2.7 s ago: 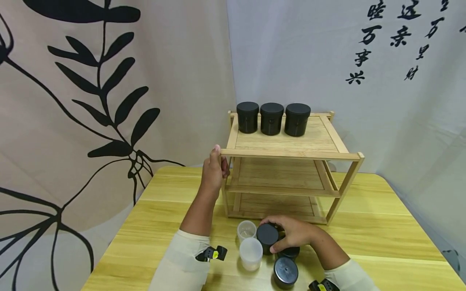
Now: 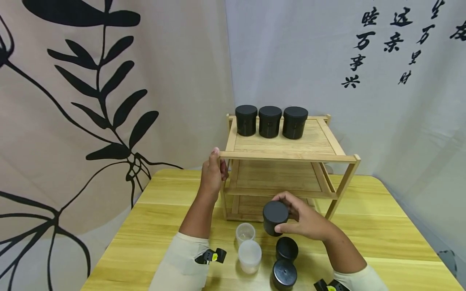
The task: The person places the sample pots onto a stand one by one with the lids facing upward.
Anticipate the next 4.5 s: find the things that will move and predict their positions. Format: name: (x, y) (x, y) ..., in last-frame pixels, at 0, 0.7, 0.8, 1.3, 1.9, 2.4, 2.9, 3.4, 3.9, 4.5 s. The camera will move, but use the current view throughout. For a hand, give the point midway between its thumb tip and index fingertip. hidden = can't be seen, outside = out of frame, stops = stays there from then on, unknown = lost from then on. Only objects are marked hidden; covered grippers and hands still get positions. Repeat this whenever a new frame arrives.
large black lidded pot: (275, 218) (279, 213) (280, 212) (283, 207) (289, 199) (296, 187) (304, 169) (310, 150) (316, 134) (321, 124)
right hand: (269, 214) (273, 210) (274, 209) (277, 203) (283, 193) (292, 179) (300, 161) (306, 142) (312, 127) (318, 114)

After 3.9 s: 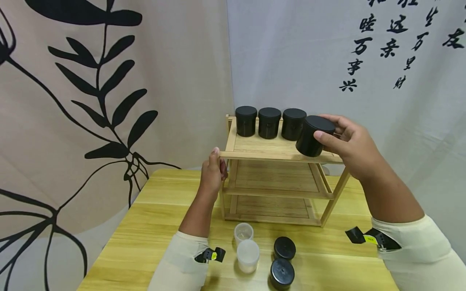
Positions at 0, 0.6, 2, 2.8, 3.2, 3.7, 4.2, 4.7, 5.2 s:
large black lidded pot: (315, 136) (319, 126) (321, 121) (317, 125) stops
right hand: (311, 128) (317, 116) (319, 111) (317, 114) (317, 115) (320, 116) (324, 118) (322, 121) (321, 122)

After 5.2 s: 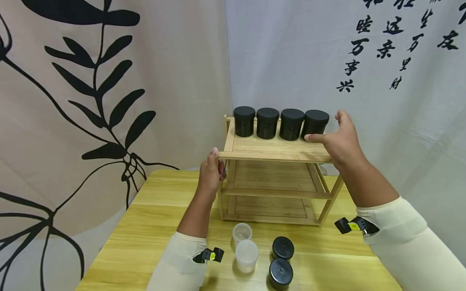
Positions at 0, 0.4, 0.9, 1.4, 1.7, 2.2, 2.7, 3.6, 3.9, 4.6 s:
right hand: (318, 122) (318, 124) (319, 124) (315, 128) (311, 135) (305, 145) (292, 162) (279, 191) (278, 195) (275, 208)

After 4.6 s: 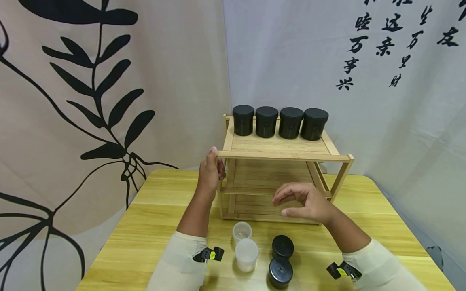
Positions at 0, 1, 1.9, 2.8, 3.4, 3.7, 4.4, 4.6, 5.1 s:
right hand: (275, 207) (278, 222) (280, 228) (282, 235) (281, 237) (281, 239) (279, 245) stops

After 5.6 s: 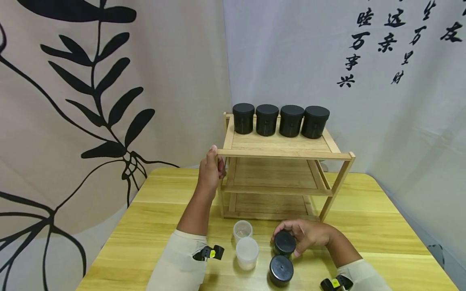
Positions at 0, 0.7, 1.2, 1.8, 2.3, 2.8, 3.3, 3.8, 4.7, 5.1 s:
small black lidded pot: (285, 244) (286, 239) (288, 234) (286, 230) (288, 223) (287, 218) (286, 215) (287, 211) (283, 197) (279, 190)
right hand: (281, 245) (282, 239) (282, 233) (282, 228) (283, 221) (282, 216) (282, 213) (281, 209) (278, 194) (272, 186)

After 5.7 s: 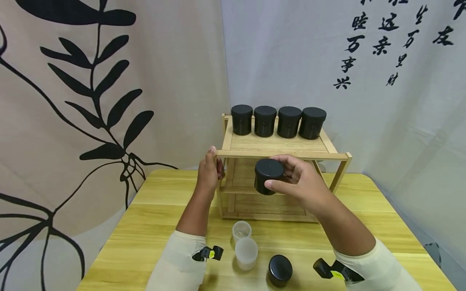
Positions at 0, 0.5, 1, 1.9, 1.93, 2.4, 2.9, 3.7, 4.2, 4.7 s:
small black lidded pot: (269, 176) (266, 161) (258, 150) (243, 135) stops
right hand: (264, 172) (260, 157) (253, 145) (238, 130) (237, 130) (237, 129) (237, 130) stops

